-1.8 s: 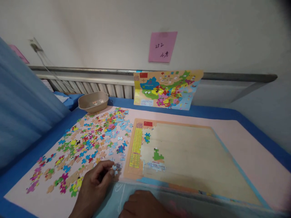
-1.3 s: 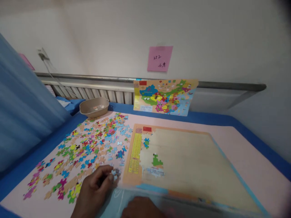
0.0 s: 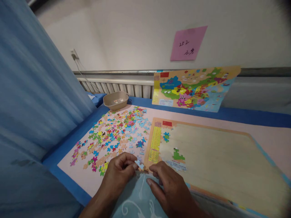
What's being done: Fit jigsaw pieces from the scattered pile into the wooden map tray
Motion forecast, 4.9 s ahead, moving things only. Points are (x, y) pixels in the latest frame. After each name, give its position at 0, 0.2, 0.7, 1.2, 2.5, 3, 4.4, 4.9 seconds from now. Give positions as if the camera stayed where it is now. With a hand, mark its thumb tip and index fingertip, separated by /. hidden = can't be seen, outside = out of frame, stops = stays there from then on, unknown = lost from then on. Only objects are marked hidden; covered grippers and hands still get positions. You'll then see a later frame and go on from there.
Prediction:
light blue and tan jigsaw piece: (140, 165) (148, 170) (156, 172) (171, 172) (172, 173) (173, 174) (175, 177) (173, 175)
left hand: (140, 165)/(137, 162) (148, 170)/(144, 169) (151, 171)/(148, 167) (164, 196)/(165, 182) (169, 205)/(165, 182) (170, 202)/(166, 182) (167, 198)/(166, 182) (166, 198)/(166, 183)
right hand: (151, 177)/(148, 173) (154, 174)/(151, 173) (163, 175)/(160, 174) (174, 173)/(172, 173) (173, 175)/(171, 174) (174, 175)/(172, 175) (177, 178)/(174, 178) (178, 176)/(173, 175)

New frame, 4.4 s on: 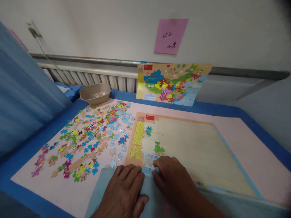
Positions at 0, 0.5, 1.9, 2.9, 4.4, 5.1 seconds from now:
left hand: (147, 192)/(146, 176) (146, 192)/(146, 177) (107, 165)/(110, 161) (109, 167)/(109, 166) stops

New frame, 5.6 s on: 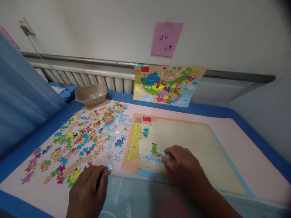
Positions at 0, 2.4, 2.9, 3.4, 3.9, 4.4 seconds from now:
light blue and tan jigsaw piece: (163, 154) (160, 146) (162, 144) (130, 160) (106, 160) (104, 161)
right hand: (165, 154)/(164, 156) (163, 147)/(163, 148) (167, 146)/(166, 147) (133, 163)/(134, 166) (107, 167)/(107, 167) (100, 206)/(106, 199)

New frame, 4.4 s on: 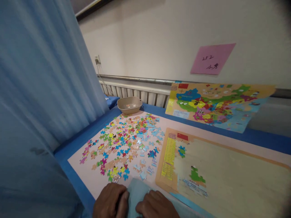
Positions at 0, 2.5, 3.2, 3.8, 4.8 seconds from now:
right hand: (139, 215)/(140, 212) (126, 214)/(138, 212) outside/(135, 213) outside/(135, 212) (131, 210)/(141, 215)

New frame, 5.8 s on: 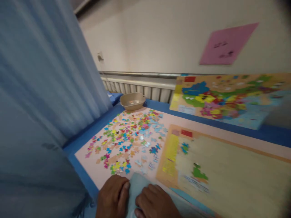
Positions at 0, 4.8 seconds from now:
left hand: (128, 183)/(131, 185) (132, 180)/(132, 180)

